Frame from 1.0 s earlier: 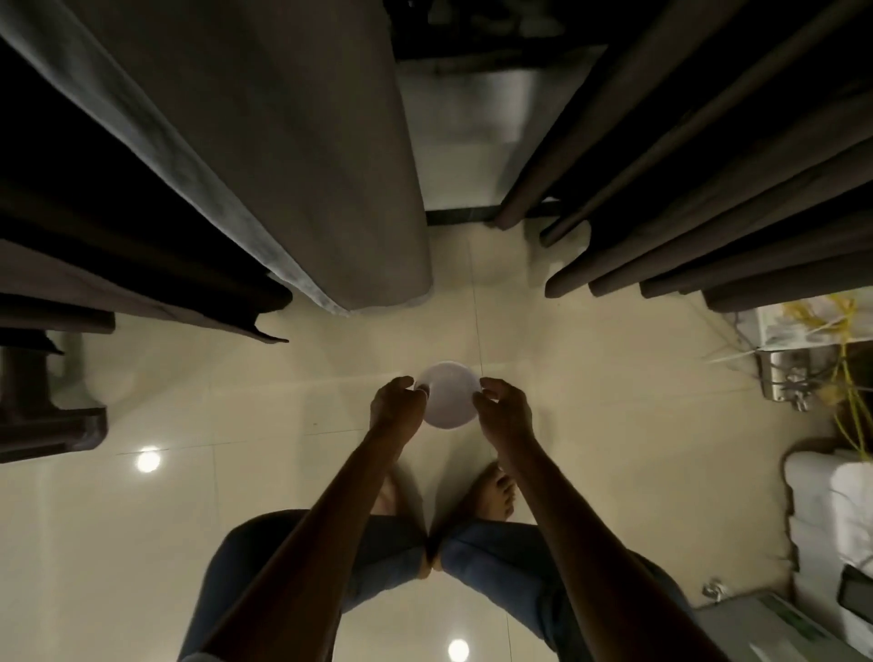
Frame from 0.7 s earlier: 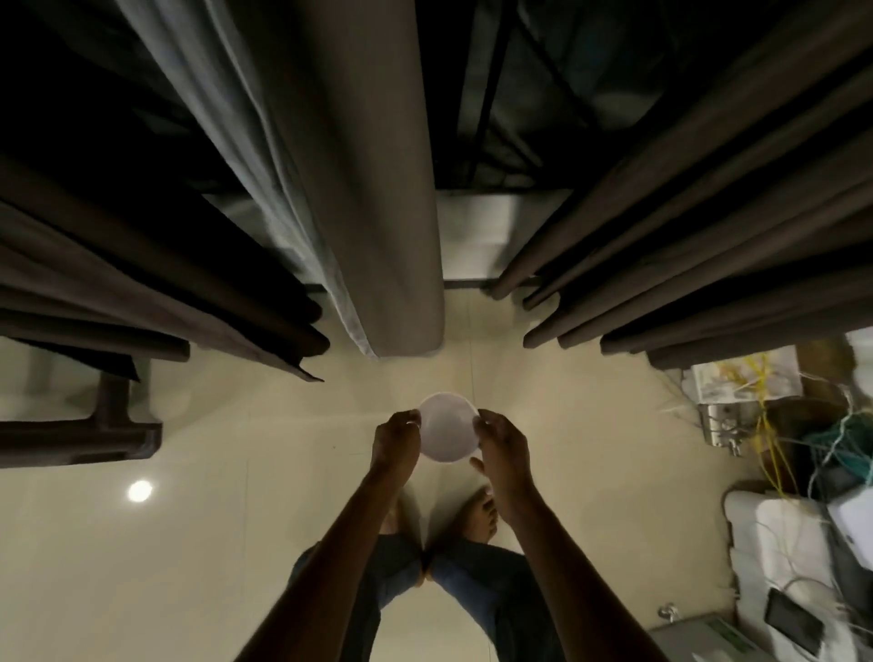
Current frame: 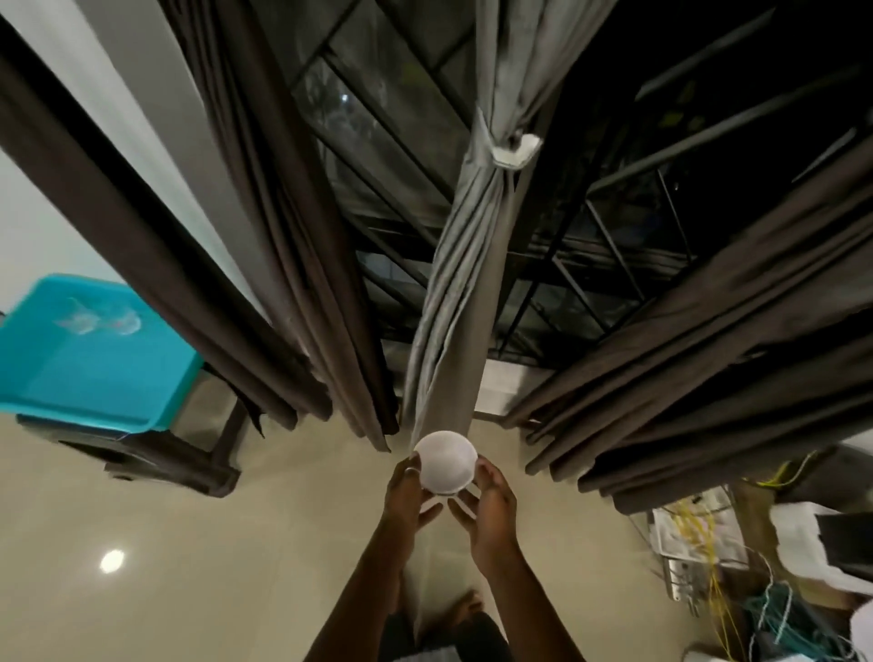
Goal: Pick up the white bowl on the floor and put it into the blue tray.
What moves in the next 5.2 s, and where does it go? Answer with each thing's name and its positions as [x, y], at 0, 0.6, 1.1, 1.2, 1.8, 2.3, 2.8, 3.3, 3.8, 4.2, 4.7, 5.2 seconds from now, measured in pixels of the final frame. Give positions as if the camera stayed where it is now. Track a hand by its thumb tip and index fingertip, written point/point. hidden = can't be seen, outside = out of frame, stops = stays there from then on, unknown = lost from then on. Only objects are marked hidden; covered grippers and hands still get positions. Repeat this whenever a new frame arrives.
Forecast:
small white bowl: [445, 463] [411, 464] [261, 507] [213, 513] outside outside [30, 343] [60, 322] [96, 335] [138, 330] [156, 326] [160, 323]
left hand: [418, 465]/[419, 459] [387, 462]/[393, 461] [229, 518]/[241, 512] [175, 529]/[189, 524] outside outside outside [29, 333]/[31, 324] [63, 334]/[79, 334] [113, 335]/[130, 332] [131, 334]/[149, 326] [140, 336]/[151, 325]
right hand: [477, 471]/[471, 459] [437, 465]/[432, 455] [286, 498]/[289, 484] [236, 509]/[243, 488] [24, 510]/[51, 475] outside/[14, 383] [47, 354]/[64, 336] [72, 330]/[94, 328] [111, 340]/[127, 343] [147, 334]/[159, 335] [160, 330]/[174, 333] [155, 328]/[177, 330]

